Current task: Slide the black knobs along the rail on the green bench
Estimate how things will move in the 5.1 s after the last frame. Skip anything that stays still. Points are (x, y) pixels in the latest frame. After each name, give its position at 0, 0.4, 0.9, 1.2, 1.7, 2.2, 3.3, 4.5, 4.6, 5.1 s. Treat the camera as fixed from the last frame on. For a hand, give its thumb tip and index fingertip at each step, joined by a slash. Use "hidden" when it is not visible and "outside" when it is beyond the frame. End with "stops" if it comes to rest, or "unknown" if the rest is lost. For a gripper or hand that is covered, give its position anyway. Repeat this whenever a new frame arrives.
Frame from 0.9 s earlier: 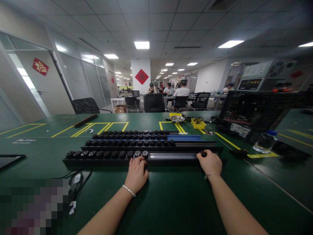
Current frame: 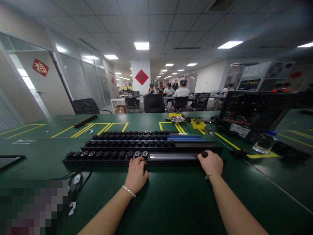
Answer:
black knob: (204, 154) (205, 154) (206, 155) (207, 154) (207, 154) (209, 155) (212, 155) (218, 155) stops
right hand: (201, 154)/(204, 154) (202, 154)/(204, 154) (203, 154)/(205, 154) (204, 154)/(206, 154) (204, 154)/(208, 153) (205, 154)/(208, 153) (208, 154)/(212, 152) (213, 154)/(219, 154) stops

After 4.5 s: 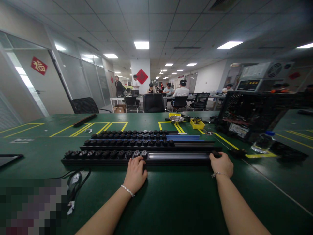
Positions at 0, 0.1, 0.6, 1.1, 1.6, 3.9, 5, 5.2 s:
black knob: (217, 155) (217, 155) (218, 155) (220, 155) (221, 155) (230, 155) (235, 153) (238, 154)
right hand: (212, 153)/(218, 153) (212, 153)/(219, 153) (213, 153)/(219, 154) (214, 153)/(219, 155) (214, 153)/(221, 154) (223, 151)/(229, 153) (229, 151)/(234, 151) (233, 154)/(234, 154)

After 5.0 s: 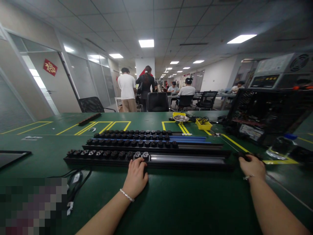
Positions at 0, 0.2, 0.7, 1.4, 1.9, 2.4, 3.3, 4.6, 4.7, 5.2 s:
black knob: (146, 155) (146, 155) (146, 155) (148, 156) (149, 156) (152, 156) (153, 156) (156, 156) stops
left hand: (144, 172)/(147, 166) (144, 172)/(146, 163) (144, 172)/(146, 161) (145, 172)/(147, 162) (144, 173)/(148, 162) stops
right hand: (240, 156)/(245, 156) (245, 159)/(246, 158) (195, 158)/(191, 152) (151, 160)/(151, 153) (150, 159)/(152, 152) (151, 158)/(152, 153) (152, 158)/(154, 153) (156, 158)/(158, 154) stops

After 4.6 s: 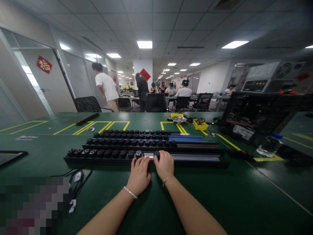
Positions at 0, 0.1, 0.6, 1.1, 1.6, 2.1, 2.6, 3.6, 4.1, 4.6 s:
black knob: (156, 155) (157, 154) (158, 155) (160, 155) (161, 154) (162, 154) (162, 154) (164, 154) stops
right hand: (156, 156)/(158, 153) (157, 156)/(158, 153) (158, 156)/(159, 153) (159, 156)/(161, 153) (161, 156)/(161, 153) (162, 156)/(162, 153) (161, 155)/(163, 154) (163, 155)/(166, 154) stops

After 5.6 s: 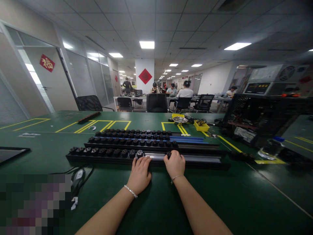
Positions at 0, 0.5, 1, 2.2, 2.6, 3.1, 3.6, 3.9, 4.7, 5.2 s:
black knob: (169, 155) (170, 155) (171, 155) (175, 156) (177, 156) (177, 156) (179, 155) (180, 155) (183, 156) (184, 156)
right hand: (168, 155)/(170, 155) (169, 155)/(171, 154) (170, 156)/(172, 156) (174, 156)/(175, 156) (175, 156)/(177, 155) (176, 156)/(178, 156) (178, 155)/(179, 154) (178, 156)/(179, 154) (180, 156)/(182, 154) (182, 156)/(184, 154)

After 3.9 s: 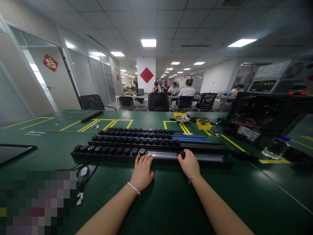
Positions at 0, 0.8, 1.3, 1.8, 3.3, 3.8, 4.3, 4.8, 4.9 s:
black knob: (182, 154) (185, 155) (187, 155) (188, 155) (192, 155) (193, 155) (194, 155) stops
right hand: (181, 154)/(182, 153) (183, 155)/(184, 153) (184, 155)/(187, 153) (186, 155)/(188, 153) (190, 155)/(192, 154) (191, 155)/(193, 154) (192, 155)/(195, 154) stops

